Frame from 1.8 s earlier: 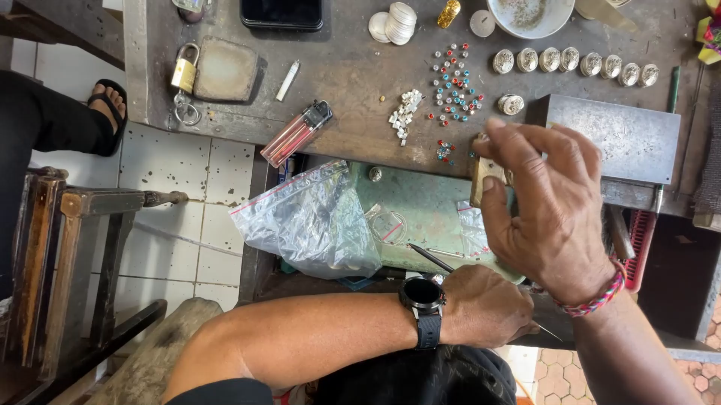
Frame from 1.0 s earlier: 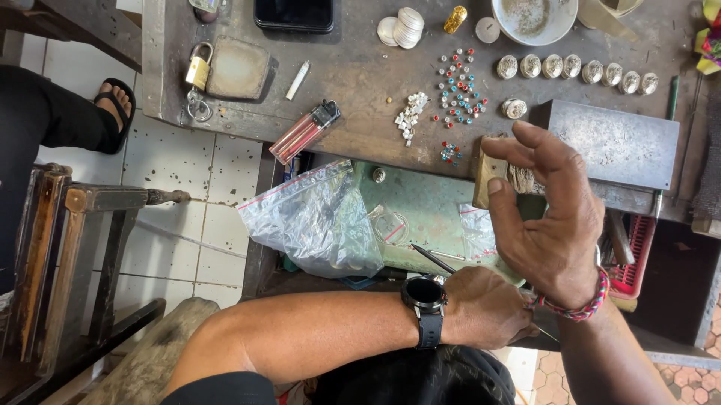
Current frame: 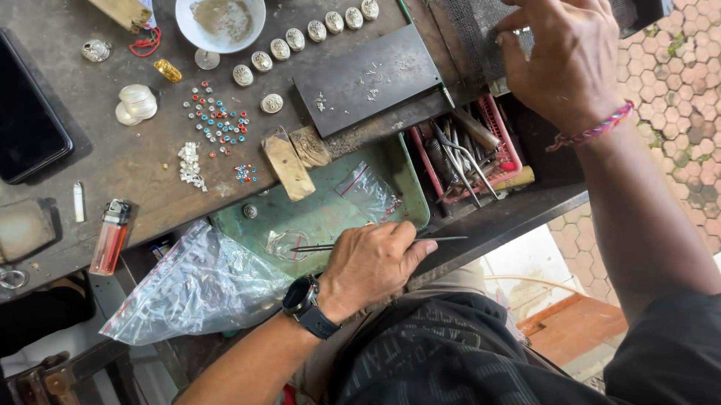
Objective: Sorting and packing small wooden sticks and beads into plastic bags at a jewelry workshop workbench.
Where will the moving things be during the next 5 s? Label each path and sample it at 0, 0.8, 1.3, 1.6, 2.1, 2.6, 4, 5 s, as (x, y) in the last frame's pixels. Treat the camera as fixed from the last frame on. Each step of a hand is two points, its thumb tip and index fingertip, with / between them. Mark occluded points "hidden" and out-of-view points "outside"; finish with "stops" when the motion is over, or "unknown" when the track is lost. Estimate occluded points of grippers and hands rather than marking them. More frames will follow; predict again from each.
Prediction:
metal tweezers with pointed end: (380, 243) (406, 190) (405, 187) (402, 187) (398, 186) (389, 190) (400, 189) (363, 321)
left hand: (433, 247)/(397, 254) (397, 206)/(397, 214) (395, 205)/(395, 211) (392, 203)/(392, 210) (390, 203)/(390, 209) (386, 200)/(385, 207) (389, 201)/(396, 200) (365, 344)/(367, 286)
right hand: (510, 34)/(511, 23) (453, 158)/(487, 117) (443, 163)/(473, 124) (437, 161)/(465, 126) (438, 155)/(462, 121) (404, 184)/(421, 151) (415, 176)/(416, 176) (465, 143)/(475, 141)

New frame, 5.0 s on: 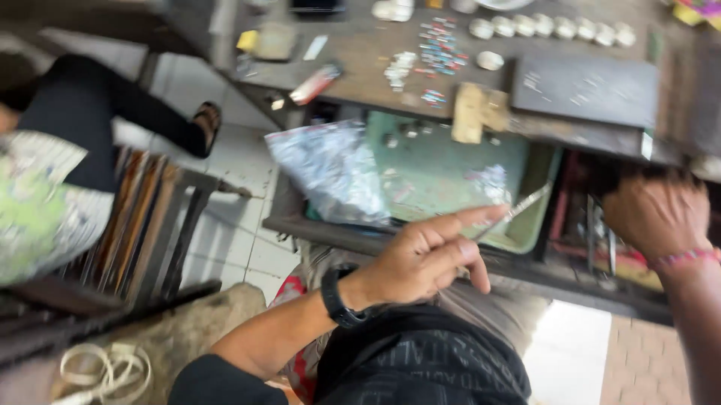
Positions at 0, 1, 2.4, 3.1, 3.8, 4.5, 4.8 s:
metal tweezers with pointed end: (484, 231) (422, 306) (436, 285) stops
small hammer with wooden handle: hidden hidden (495, 304) (502, 305) (495, 296) (480, 292) (476, 292)
left hand: (475, 246)/(507, 209) (420, 316)/(435, 286) (434, 293)/(443, 276) stops
right hand: (627, 203)/(634, 210) (676, 324)/(661, 326) (489, 310)/(495, 292) (508, 324)/(493, 308) (494, 306)/(491, 288) (488, 295)/(474, 278) (488, 300)/(470, 280)

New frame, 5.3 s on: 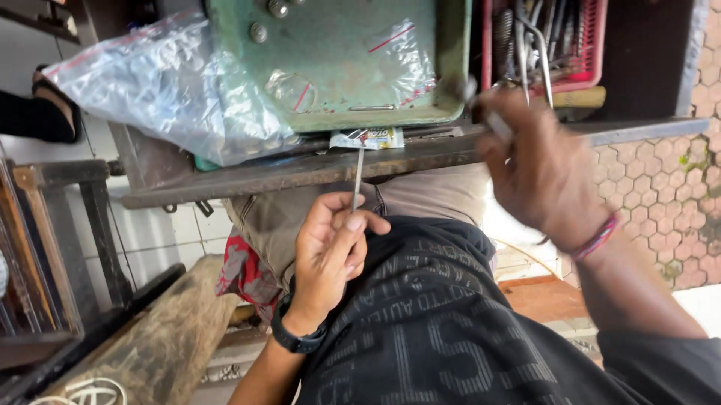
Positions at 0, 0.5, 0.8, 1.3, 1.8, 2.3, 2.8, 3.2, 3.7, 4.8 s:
metal tweezers with pointed end: (355, 205) (365, 222) (369, 228) (360, 220) (358, 214) (357, 220) (358, 218) (344, 239) (350, 226) (360, 219)
small hammer with wooden handle: (496, 121) (527, 82) (543, 61) (569, 29) stops
small metal file: hidden hidden hidden (404, 183) (382, 217) (396, 167) (379, 215) (396, 168) (397, 170) (392, 179)
left hand: (358, 218)/(363, 206) (357, 233)/(371, 194) (365, 230)/(382, 196) (357, 222)/(370, 186) (358, 222)/(368, 183) (360, 222)/(369, 185) (361, 223)/(365, 184) (349, 223)/(368, 187) (355, 222)/(367, 186) (366, 226)/(371, 187)
right hand: (489, 129)/(498, 100) (547, 19)/outside (539, 34)/(562, 27) (430, 217)/(411, 185) (413, 239)/(385, 218) (423, 199)/(401, 169) (414, 240)/(379, 214) (424, 200)/(399, 171) (427, 199)/(399, 174) (425, 203)/(391, 183)

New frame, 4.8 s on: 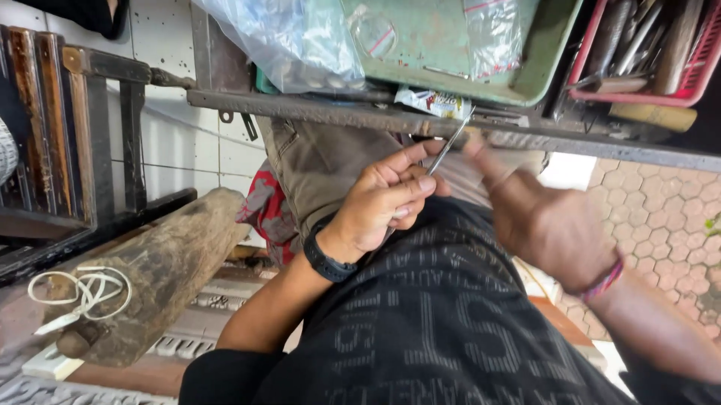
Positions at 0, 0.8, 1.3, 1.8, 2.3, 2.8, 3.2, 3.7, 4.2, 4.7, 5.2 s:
metal tweezers with pointed end: (426, 178) (432, 178) (444, 171) (599, 65) (582, 45) outside (477, 20) (473, 45) (473, 51) stops
small metal file: (473, 144) (483, 145) (550, 110) (699, 22) hidden hidden hidden hidden hidden hidden hidden
left hand: (431, 185)/(446, 149) (440, 186)/(449, 150) (442, 187)/(455, 151) (595, 76)/(596, 77) (607, 52)/(574, 79) outside/(495, 5) (547, 23)/(490, 56) (530, 47)/(496, 68) (526, 54)/(497, 74) (523, 54)/(498, 78) (521, 58)/(493, 79)
right hand: (498, 178)/(474, 147) (504, 175)/(492, 139) (537, 150)/(531, 111) (699, 24)/(716, 10) (606, 73)/(624, 51) (606, 23)/(610, 17) outside outside outside outside outside

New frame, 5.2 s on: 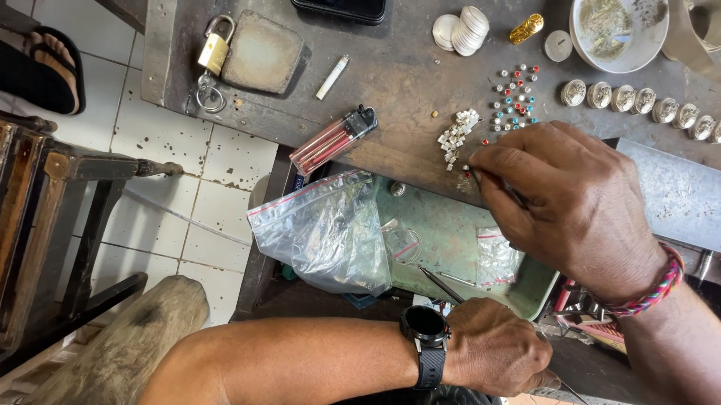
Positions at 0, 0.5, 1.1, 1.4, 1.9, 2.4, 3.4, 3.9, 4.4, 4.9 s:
left hand: (557, 382)/(520, 359) (553, 381)/(520, 359) (553, 379)/(517, 360) (547, 376)/(516, 360) (537, 371)/(513, 360) (542, 371)/(515, 360) (547, 389)/(516, 367) (550, 387)/(516, 367) stops
right hand: (477, 164)/(476, 161) (480, 168)/(490, 165) (489, 168)/(488, 160) (480, 162)/(482, 159) (478, 172)/(480, 171) (471, 173)/(479, 171) (470, 183)/(489, 194) (469, 180)/(471, 170) (474, 181)/(473, 169) (480, 195)/(472, 177)

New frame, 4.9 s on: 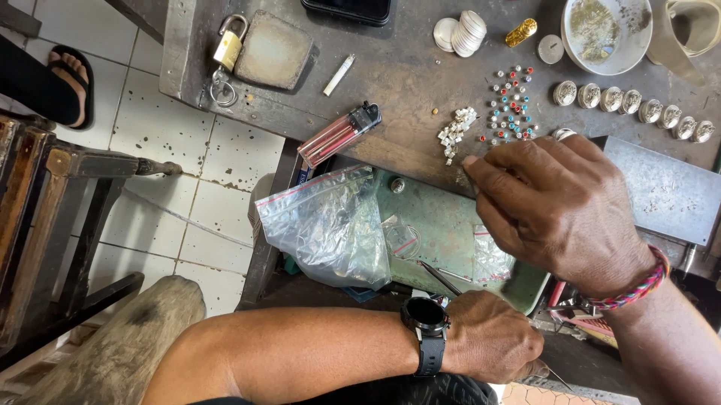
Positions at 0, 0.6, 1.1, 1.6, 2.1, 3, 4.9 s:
metal tweezers with pointed end: (496, 325) (497, 328) (499, 331) (502, 331) (500, 326) (489, 326) (478, 235)
tiny red bead: hidden hidden (487, 172) (665, 204) (655, 202) (518, 164) hidden
left hand: (544, 371)/(510, 354) (549, 379)/(512, 354) (555, 381)/(517, 352) (563, 384)/(511, 356) (560, 381)/(516, 348) (550, 382)/(508, 348) (460, 209)/(423, 231)
right hand: (476, 182)/(468, 166) (492, 174)/(483, 170) (495, 174)/(497, 171) (665, 214)/(686, 202) (666, 213)/(673, 196) (528, 172)/(531, 168) (668, 333)/(662, 324)

